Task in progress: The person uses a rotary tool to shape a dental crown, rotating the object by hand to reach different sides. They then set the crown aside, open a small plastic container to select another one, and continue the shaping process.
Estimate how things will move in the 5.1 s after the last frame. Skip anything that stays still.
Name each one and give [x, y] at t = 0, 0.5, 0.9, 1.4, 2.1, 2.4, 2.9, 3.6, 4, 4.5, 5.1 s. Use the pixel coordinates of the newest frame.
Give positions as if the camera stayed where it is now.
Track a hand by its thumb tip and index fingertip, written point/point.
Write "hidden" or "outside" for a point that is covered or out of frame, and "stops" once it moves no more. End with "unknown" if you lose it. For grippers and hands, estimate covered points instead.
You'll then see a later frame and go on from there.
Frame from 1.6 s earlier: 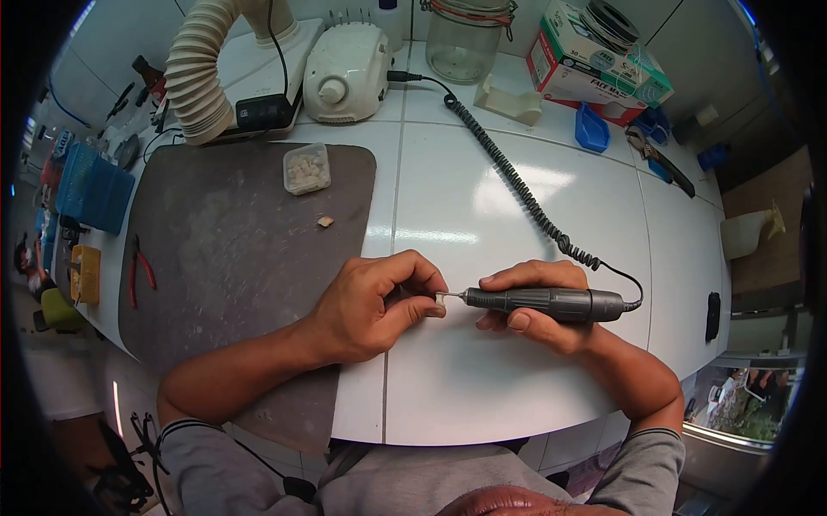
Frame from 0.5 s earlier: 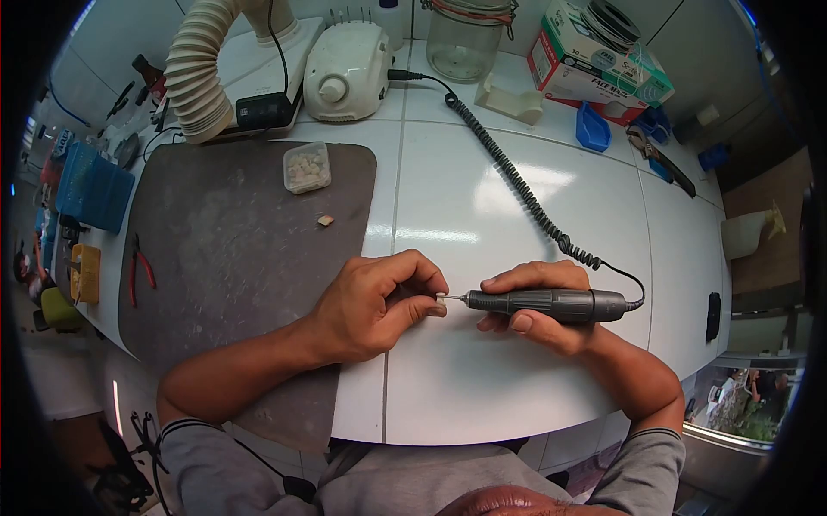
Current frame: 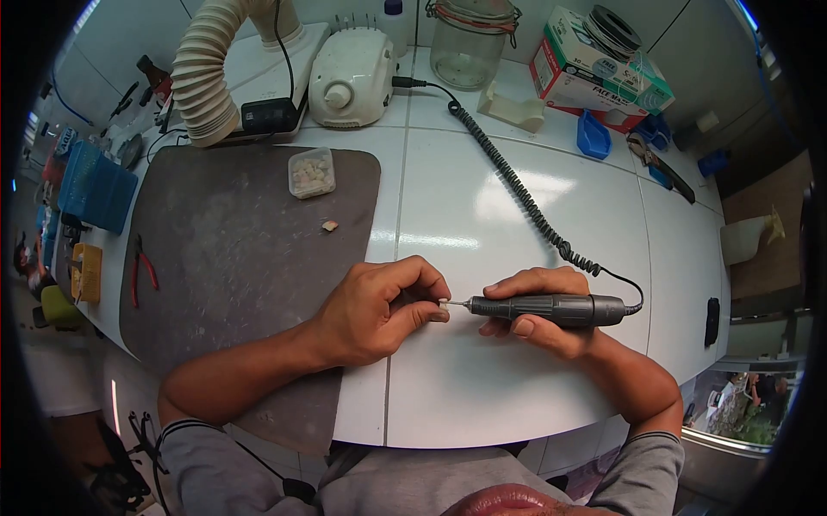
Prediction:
left hand: [436, 307]/[437, 298] [440, 313]/[437, 298] [440, 312]/[437, 297] [438, 310]/[437, 298] [449, 319]/[433, 305] [439, 317]/[431, 308] [438, 314]/[432, 306] [447, 318]/[430, 304] [447, 318]/[430, 304] [440, 320]/[437, 298] [436, 325]/[439, 303]

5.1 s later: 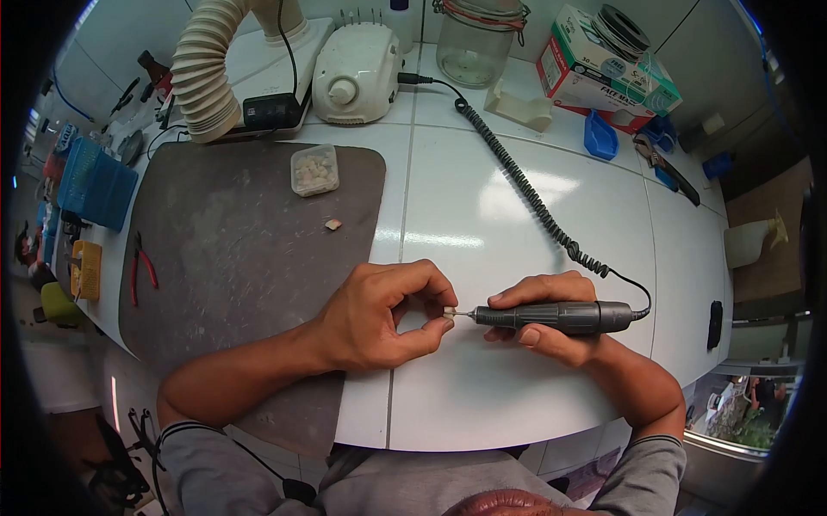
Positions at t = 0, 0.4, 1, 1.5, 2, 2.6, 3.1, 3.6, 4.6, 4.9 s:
right hand: [517, 335]/[496, 303] [515, 342]/[492, 309] [514, 346]/[495, 308] stops

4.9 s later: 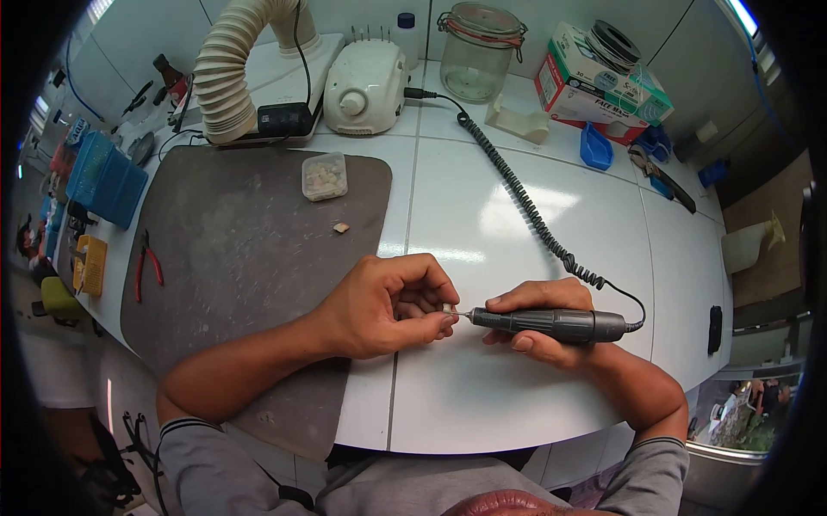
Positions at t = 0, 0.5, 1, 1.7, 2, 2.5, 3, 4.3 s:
right hand: [510, 343]/[490, 305] [512, 340]/[493, 302] [512, 340]/[493, 302] [530, 326]/[502, 293] [522, 330]/[500, 293] [522, 331]/[500, 293] [512, 339]/[494, 299] [507, 341]/[490, 300]

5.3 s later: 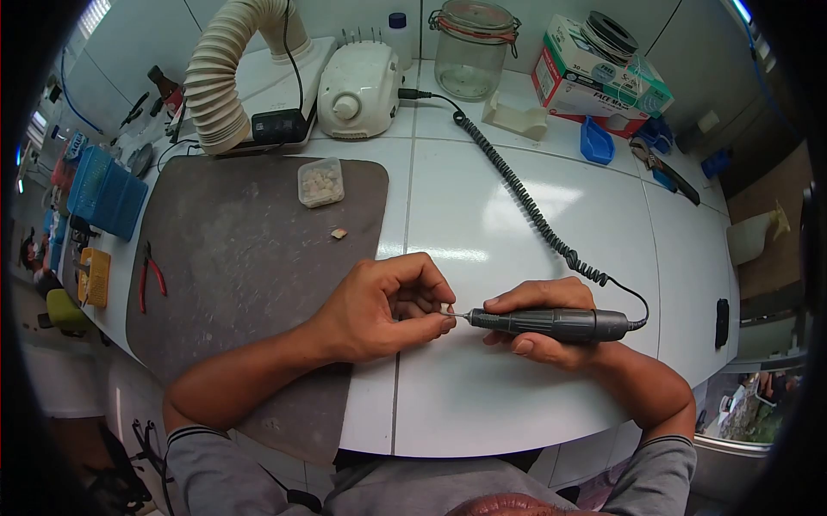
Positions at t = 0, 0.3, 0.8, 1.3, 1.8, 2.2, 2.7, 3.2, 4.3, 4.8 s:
dark gray rotary tool handpiece: [550, 322] [550, 319] [553, 315] [554, 319] [551, 318] [551, 321] [551, 320] [551, 319] [552, 320] [569, 300]
right hand: [511, 346]/[491, 305] [509, 343]/[490, 302] [517, 338]/[496, 297] [518, 340]/[496, 302] [513, 340]/[493, 302] [513, 344]/[493, 304] [514, 342]/[493, 304] [515, 343]/[494, 305] [514, 339]/[493, 304] [546, 310]/[509, 282]

